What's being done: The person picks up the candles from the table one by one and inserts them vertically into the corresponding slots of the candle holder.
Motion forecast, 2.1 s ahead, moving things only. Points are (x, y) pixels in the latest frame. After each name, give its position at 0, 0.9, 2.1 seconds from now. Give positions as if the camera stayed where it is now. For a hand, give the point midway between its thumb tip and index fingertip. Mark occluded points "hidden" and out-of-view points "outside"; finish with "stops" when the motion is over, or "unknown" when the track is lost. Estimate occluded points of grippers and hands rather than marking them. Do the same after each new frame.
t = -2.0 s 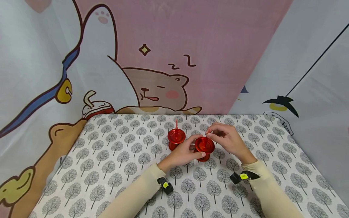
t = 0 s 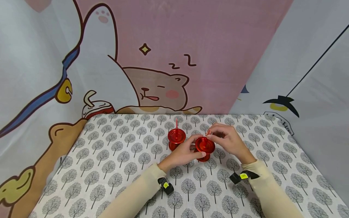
thin red candle: (206, 137) (208, 137) (212, 132)
red candle holder: (204, 148) (205, 148) (209, 142)
left hand: (208, 144) (208, 144) (214, 137)
right hand: (211, 137) (211, 138) (217, 133)

